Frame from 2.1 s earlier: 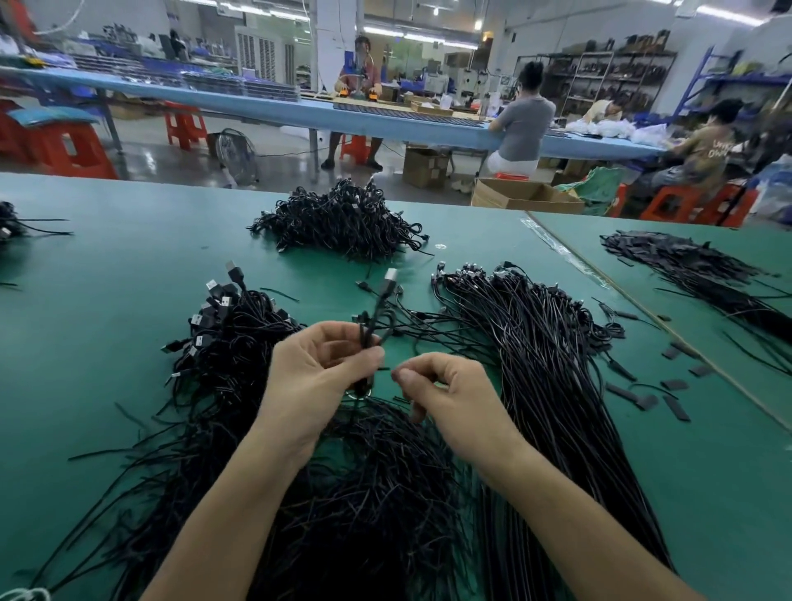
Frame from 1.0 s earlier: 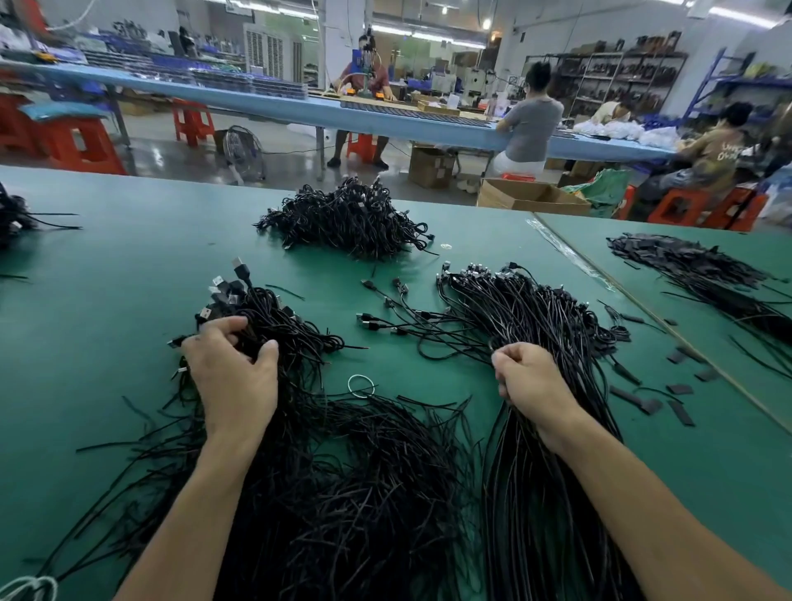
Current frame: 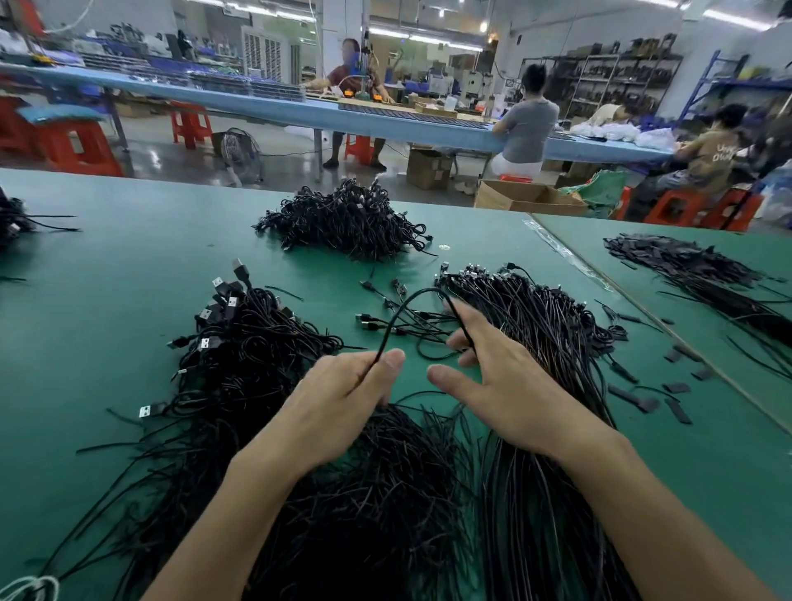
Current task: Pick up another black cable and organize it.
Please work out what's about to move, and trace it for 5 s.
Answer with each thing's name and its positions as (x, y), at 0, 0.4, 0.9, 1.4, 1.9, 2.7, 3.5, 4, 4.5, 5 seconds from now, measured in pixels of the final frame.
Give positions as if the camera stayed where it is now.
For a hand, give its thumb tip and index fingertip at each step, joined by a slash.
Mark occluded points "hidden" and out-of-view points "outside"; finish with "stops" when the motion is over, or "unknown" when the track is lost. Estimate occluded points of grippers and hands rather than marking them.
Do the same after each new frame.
black USB cable: (415, 297) (412, 381) (408, 368) (383, 366) (390, 383) (408, 395) (407, 411) (400, 422) (400, 414) (364, 363)
left hand: (401, 352)/(378, 399) (420, 380)/(390, 400) (412, 344)/(386, 412) (399, 343)/(427, 352) (405, 330)/(418, 404) (421, 344)/(422, 424) (420, 355)/(420, 429) (428, 354)/(402, 413) (409, 349)/(455, 398) (366, 321)/(375, 381)
right hand: (427, 364)/(443, 294) (421, 367)/(427, 375) (449, 327)/(445, 349) (403, 401)/(423, 430) (425, 348)/(414, 382) (413, 366)/(425, 375) (411, 396)/(422, 408) (418, 378)/(431, 383) (402, 366)/(409, 368) (413, 470)/(420, 455)

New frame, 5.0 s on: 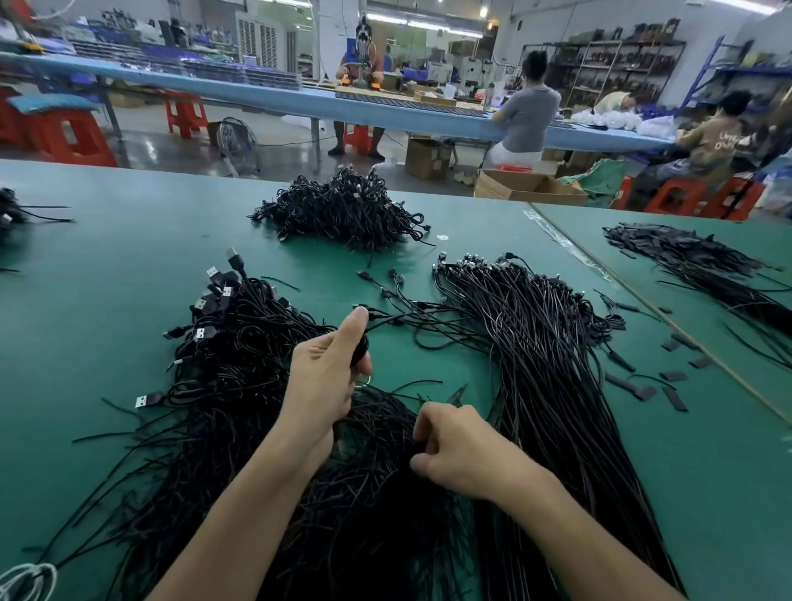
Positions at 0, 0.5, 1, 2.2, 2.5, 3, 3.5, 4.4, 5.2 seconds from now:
black USB cable: (359, 351) (352, 352) (389, 371) (415, 376) (406, 371) (394, 369) (373, 351) (387, 403) (401, 405)
black twist tie: (421, 436) (433, 412) (406, 356) (436, 365) (423, 355) (404, 345) (387, 360) hidden hidden
left hand: (362, 308)/(370, 369) (344, 317)/(368, 375) (395, 328)/(433, 309) (422, 336)/(436, 284) (408, 319)/(433, 277) (391, 309)/(444, 313) (343, 298)/(417, 313) (424, 349)/(408, 399) (441, 444)/(429, 424)
right hand: (409, 458)/(417, 442) (444, 424)/(429, 416) (407, 362)/(385, 348) (418, 344)/(403, 330) (407, 363)/(396, 350) (398, 351)/(386, 330) (391, 363)/(390, 368) (401, 376)/(395, 379) (391, 396)/(386, 384)

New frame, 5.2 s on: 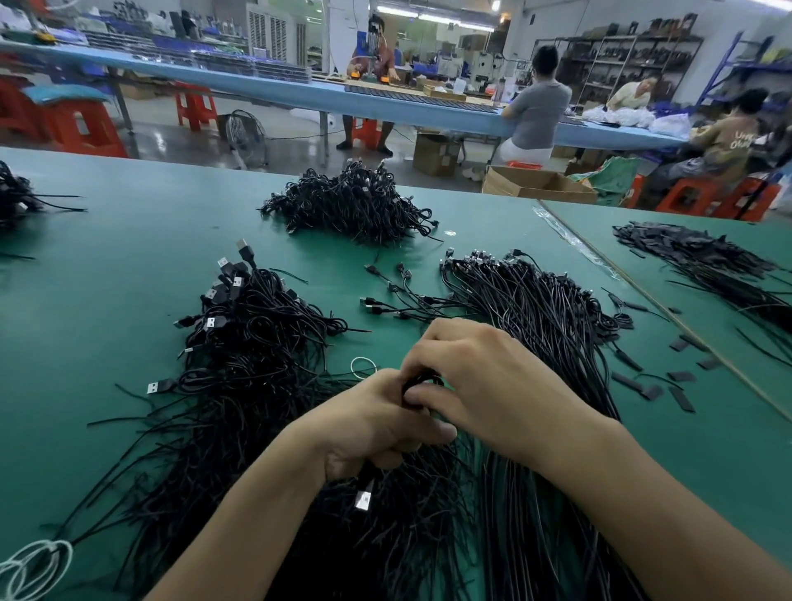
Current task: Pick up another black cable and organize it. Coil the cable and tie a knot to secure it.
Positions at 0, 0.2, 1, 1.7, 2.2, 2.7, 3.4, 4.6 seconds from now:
black USB cable: (408, 397) (405, 399) (420, 310) (430, 373) (417, 334) (420, 343) (406, 347) hidden
black twist tie: hidden hidden (423, 316) (436, 348) (421, 339) (426, 349) (411, 356) hidden
left hand: (447, 436)/(436, 416) (443, 432)/(437, 409) (422, 325)/(412, 311) (446, 342)/(426, 329) (396, 318)/(418, 321) (443, 361)/(402, 340) (418, 362)/(387, 331) (339, 331)/(339, 294)
right hand: (399, 387)/(394, 376) (407, 387)/(406, 383) (425, 311)/(420, 321) (427, 332)/(424, 348) (420, 344)/(413, 360) (427, 337)/(425, 343) (409, 359)/(405, 376) (425, 334)/(425, 359)

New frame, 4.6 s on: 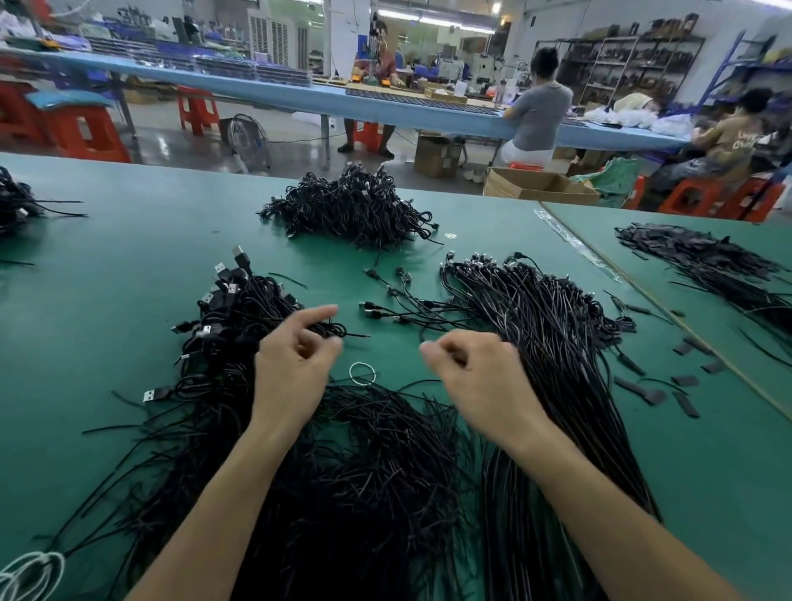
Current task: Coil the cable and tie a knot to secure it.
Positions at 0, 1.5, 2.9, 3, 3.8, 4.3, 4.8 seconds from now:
black USB cable: (427, 337) (375, 368) (366, 378) (359, 370) (386, 407) (369, 386) (392, 372)
left hand: (337, 337)/(336, 300) (364, 294)/(397, 337) (390, 315)/(378, 372) (357, 294)/(370, 331) (419, 340)/(380, 404) (387, 323)/(386, 382) (420, 359)/(411, 408)
right hand: (423, 341)/(424, 366) (400, 372)/(420, 418) (411, 335)/(409, 355) (401, 360)/(392, 381) (421, 366)/(423, 363) (421, 441)/(432, 445) (429, 423)/(436, 429)

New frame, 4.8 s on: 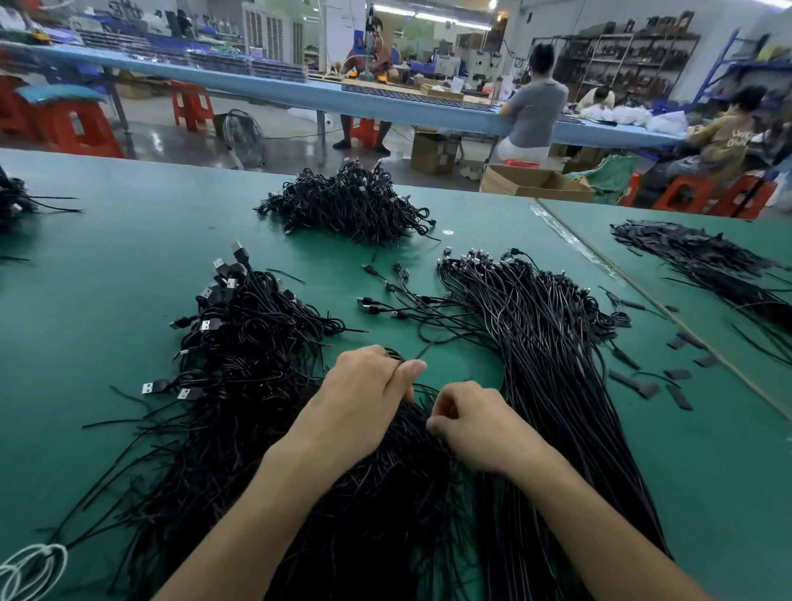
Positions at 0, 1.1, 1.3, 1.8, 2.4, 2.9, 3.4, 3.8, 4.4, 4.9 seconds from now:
black USB cable: (391, 364) (410, 382) (401, 374) (400, 369) (394, 358) (388, 355) (386, 407) (407, 420) (407, 414) (424, 371)
black twist tie: (432, 418) (417, 336) (429, 334) (423, 339) (409, 358) hidden hidden hidden hidden hidden
left hand: (419, 351)/(410, 400) (407, 320)/(395, 386) (390, 309)/(406, 371) (398, 312)/(394, 369) (381, 307)/(439, 327) (376, 303)/(386, 387) (414, 367)/(398, 398) (460, 471)/(452, 438) (444, 452)/(446, 425) (440, 356)/(468, 371)
right hand: (428, 415)/(434, 422) (422, 347)/(413, 348) (437, 342)/(431, 337) (432, 345)/(437, 334) (408, 356)/(414, 360) (406, 386)/(402, 386) (408, 393)/(400, 395) (402, 399)/(402, 405) (415, 404)/(406, 394) (437, 327)/(460, 323)

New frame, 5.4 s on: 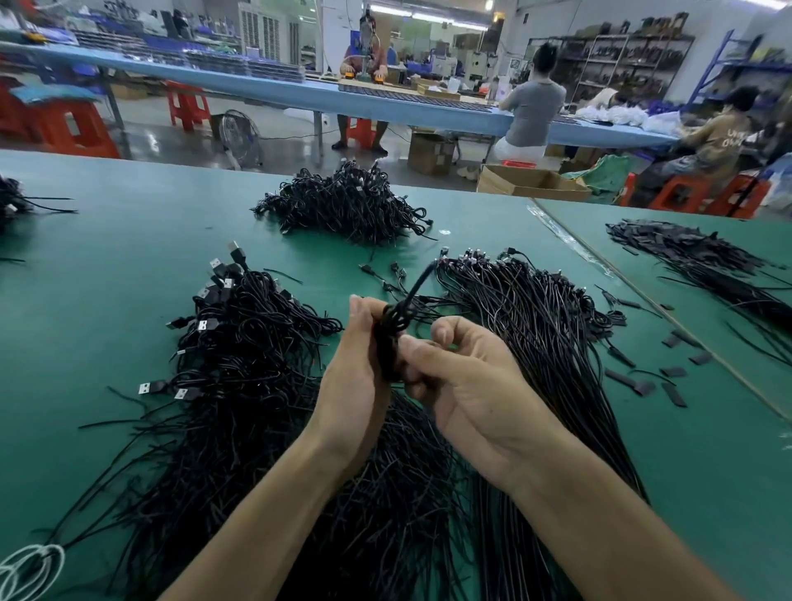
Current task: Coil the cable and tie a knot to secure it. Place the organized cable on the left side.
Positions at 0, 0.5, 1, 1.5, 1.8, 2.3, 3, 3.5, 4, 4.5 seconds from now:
black USB cable: (391, 337) (436, 349) (417, 348) (452, 359) (416, 348) (432, 339) (313, 314) (245, 317) (245, 326) (245, 326)
black USB cable: hidden hidden hidden hidden hidden hidden hidden (502, 366) (391, 362) (429, 338)
black twist tie: (398, 337) (434, 337) (432, 357) (446, 348) (422, 352) (437, 351) hidden hidden hidden hidden
left hand: (370, 297)/(410, 331) (433, 331)/(385, 320) (438, 369)/(413, 328) (442, 347)/(443, 364) (418, 345)/(393, 351) (445, 366)/(440, 343) (329, 317)/(301, 292) (271, 313)/(236, 291) (393, 359)/(411, 362) (406, 344)/(372, 371)
right hand: (397, 346)/(443, 340) (429, 337)/(471, 335) (434, 354)/(474, 352) (454, 336)/(487, 336) (427, 352)/(466, 352) (433, 359)/(472, 360) (476, 380)/(487, 364) (503, 364)/(502, 367) (346, 360)/(348, 378) (481, 373)/(474, 348)

